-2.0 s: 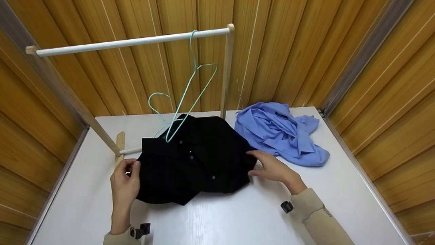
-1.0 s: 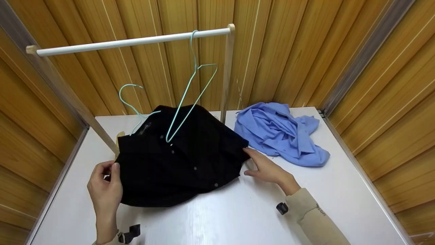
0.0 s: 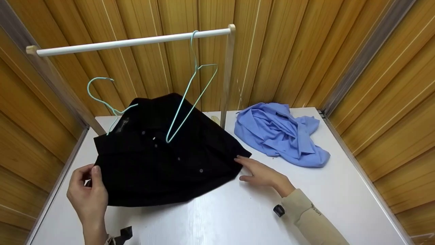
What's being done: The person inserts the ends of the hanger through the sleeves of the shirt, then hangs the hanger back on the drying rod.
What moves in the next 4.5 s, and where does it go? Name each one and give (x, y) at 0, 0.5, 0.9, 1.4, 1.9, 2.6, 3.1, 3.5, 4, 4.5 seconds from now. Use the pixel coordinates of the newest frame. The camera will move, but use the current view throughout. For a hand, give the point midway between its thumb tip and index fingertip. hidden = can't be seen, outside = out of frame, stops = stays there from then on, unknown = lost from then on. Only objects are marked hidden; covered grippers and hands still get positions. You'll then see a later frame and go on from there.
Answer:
black shirt: (165, 152) (158, 149) (153, 146) (146, 143) (142, 141) (137, 136) (136, 135) (134, 135) (133, 136) (133, 139)
mint green wire hanger: (118, 114) (108, 112) (97, 109) (85, 106) (79, 101) (74, 93) (74, 90) (74, 88) (76, 86) (81, 88)
left hand: (100, 169) (92, 169) (85, 170) (77, 171) (73, 167) (68, 159) (69, 153) (69, 150) stops
right hand: (241, 171) (235, 172) (234, 173) (238, 172) (240, 174) (242, 176) (243, 177) stops

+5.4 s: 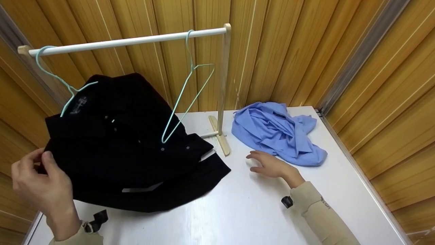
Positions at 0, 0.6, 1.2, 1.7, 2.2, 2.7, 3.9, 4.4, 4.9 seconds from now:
left hand: (47, 153) (47, 154) (52, 155) (55, 155) (81, 154) (105, 156) (140, 161) (147, 161) (159, 164)
right hand: (253, 166) (264, 150) (277, 139) (285, 132) (290, 130) (288, 133) (284, 143) (284, 143) (283, 149)

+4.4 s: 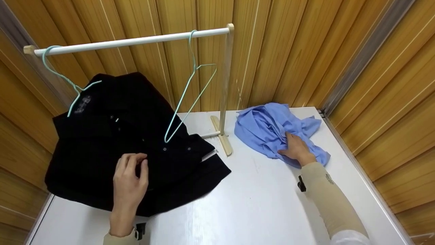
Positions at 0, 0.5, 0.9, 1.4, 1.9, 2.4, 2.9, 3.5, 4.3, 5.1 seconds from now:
blue shirt: (278, 133) (277, 137) (274, 141) (272, 146) (270, 149) (268, 151) (266, 152) (263, 154) (255, 158) (251, 161)
left hand: (150, 160) (161, 163) (170, 165) (180, 168) (187, 170) (194, 173) (202, 174) (209, 177) (213, 172) (215, 168)
right hand: (286, 144) (286, 150) (286, 154) (286, 157) (286, 160) (284, 164) (282, 165) (279, 167) (271, 171) (265, 175)

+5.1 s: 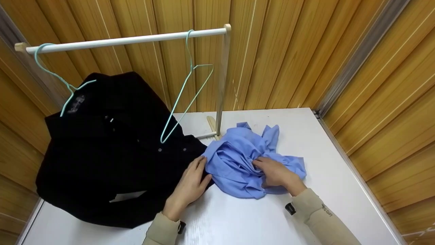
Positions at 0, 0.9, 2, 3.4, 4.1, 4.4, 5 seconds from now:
blue shirt: (247, 161) (244, 164) (239, 167) stops
left hand: (212, 168) (209, 167) (202, 169) (195, 167) (191, 162) stops
right hand: (261, 176) (259, 179) (254, 180) (264, 162) (261, 161) (260, 165) (256, 176)

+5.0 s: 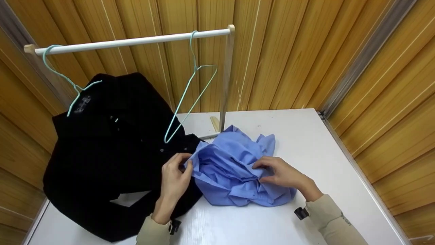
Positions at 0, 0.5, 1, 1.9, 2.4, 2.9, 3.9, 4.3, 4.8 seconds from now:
left hand: (195, 161) (196, 164) (201, 166) (208, 169) (212, 171) (212, 169) (202, 154) stops
right hand: (259, 177) (261, 168) (265, 157) (266, 151) (266, 150) (263, 151) (252, 157) (257, 158) (259, 160)

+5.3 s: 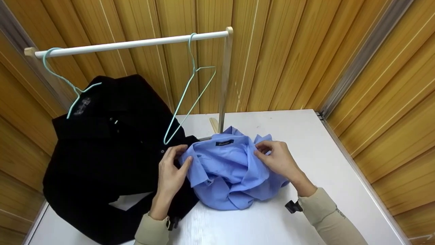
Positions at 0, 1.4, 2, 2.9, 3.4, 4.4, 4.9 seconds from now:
left hand: (193, 154) (176, 136) (177, 133) (180, 134) (182, 134) (177, 133) (168, 138)

